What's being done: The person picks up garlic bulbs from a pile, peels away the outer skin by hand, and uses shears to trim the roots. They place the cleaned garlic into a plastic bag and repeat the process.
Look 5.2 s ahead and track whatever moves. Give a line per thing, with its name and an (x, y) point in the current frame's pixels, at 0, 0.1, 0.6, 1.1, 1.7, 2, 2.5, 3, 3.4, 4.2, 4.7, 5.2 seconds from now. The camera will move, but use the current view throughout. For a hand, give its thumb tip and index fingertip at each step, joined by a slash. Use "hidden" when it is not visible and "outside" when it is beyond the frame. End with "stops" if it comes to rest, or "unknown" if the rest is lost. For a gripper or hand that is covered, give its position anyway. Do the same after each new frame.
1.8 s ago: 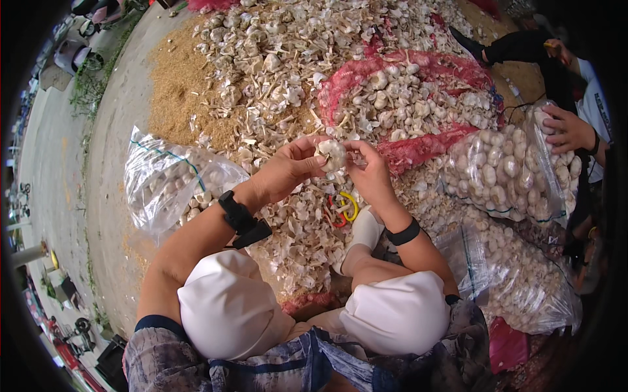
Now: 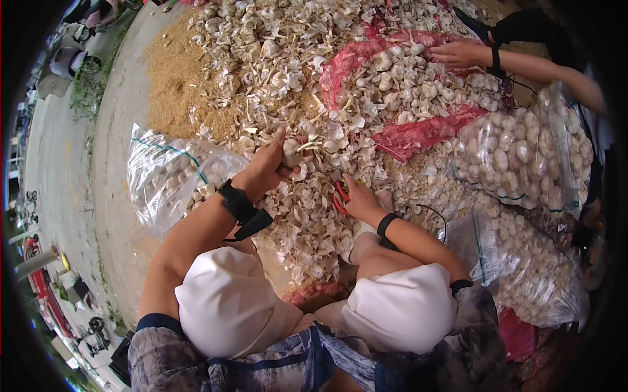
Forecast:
large white garlic bulb: (291, 152) (288, 149) (290, 149) (293, 154) (288, 176) (291, 179) (293, 178) (295, 177) (296, 176) (295, 170) (297, 174) hidden
shears with red and yellow handles: (341, 191) (341, 189) (325, 178) (329, 179) (340, 192) (340, 192) (340, 192) (340, 192) (339, 189) (331, 177) (339, 184) (339, 205)
small garlic piece: hidden hidden hidden hidden hidden (360, 148) (331, 153) (309, 160) (308, 156) (304, 150) (309, 154) (320, 164)
left hand: (282, 126)/(301, 143) (277, 124)/(298, 142) (275, 126)/(298, 146) (283, 134)/(301, 153) (301, 152)/(303, 158) (310, 157)/(310, 161) (327, 159)/(328, 161) (309, 148)/(316, 159) (305, 143)/(313, 157) (296, 139)/(307, 150) (300, 142)/(310, 157) (319, 156)/(313, 165)
right hand: (349, 202)/(348, 173) (341, 196)/(349, 169) (308, 199)/(322, 159) (317, 188)/(327, 178) (362, 155)/(359, 151) (354, 154)/(358, 152) (340, 150)/(337, 158) (350, 161)/(355, 147) (345, 196)/(346, 175) (315, 185)/(327, 164) (340, 189)/(346, 173) (315, 172)/(314, 154)

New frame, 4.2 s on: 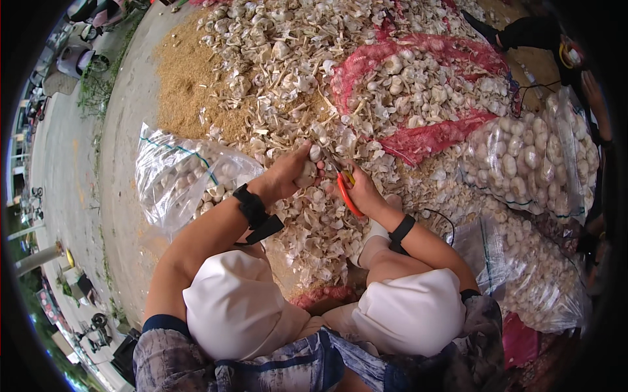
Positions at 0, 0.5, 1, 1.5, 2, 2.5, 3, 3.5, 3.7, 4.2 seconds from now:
large white garlic bulb: (306, 173) (308, 177) hidden hidden hidden (292, 175) (280, 178) (284, 185) (285, 187) (288, 193)
shears with red and yellow handles: (343, 181) (350, 188) (355, 210) stops
small garlic piece: (315, 153) (321, 158) (331, 167) (336, 160) (324, 188) (325, 190) (325, 192) (326, 194) (319, 182) hidden
left hand: (308, 142)/(319, 153) (311, 145)/(321, 160) (330, 160)/(324, 169) (339, 168)/(335, 155) (324, 149)/(327, 158) (309, 152)/(311, 150) (296, 160)/(296, 158) (316, 195)/(308, 197) (317, 181)/(316, 181) (306, 171)/(308, 175)
right hand: (326, 189)/(338, 168) (350, 192)/(356, 177) (326, 175)/(325, 158) (344, 162)/(335, 157) (333, 165)/(325, 161) (337, 186)/(332, 180) (339, 235)/(325, 232) (314, 205)/(316, 178) (324, 198)/(321, 171) (416, 133)/(422, 118)

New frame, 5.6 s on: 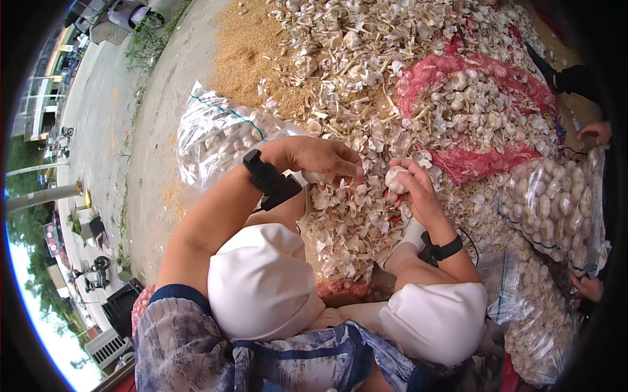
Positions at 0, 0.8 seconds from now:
round white garlic bulb: (397, 179) (419, 151)
left hand: (366, 175)/(356, 187) (400, 157)/(401, 143)
right hand: (400, 174)/(393, 166) (402, 170)/(412, 124)

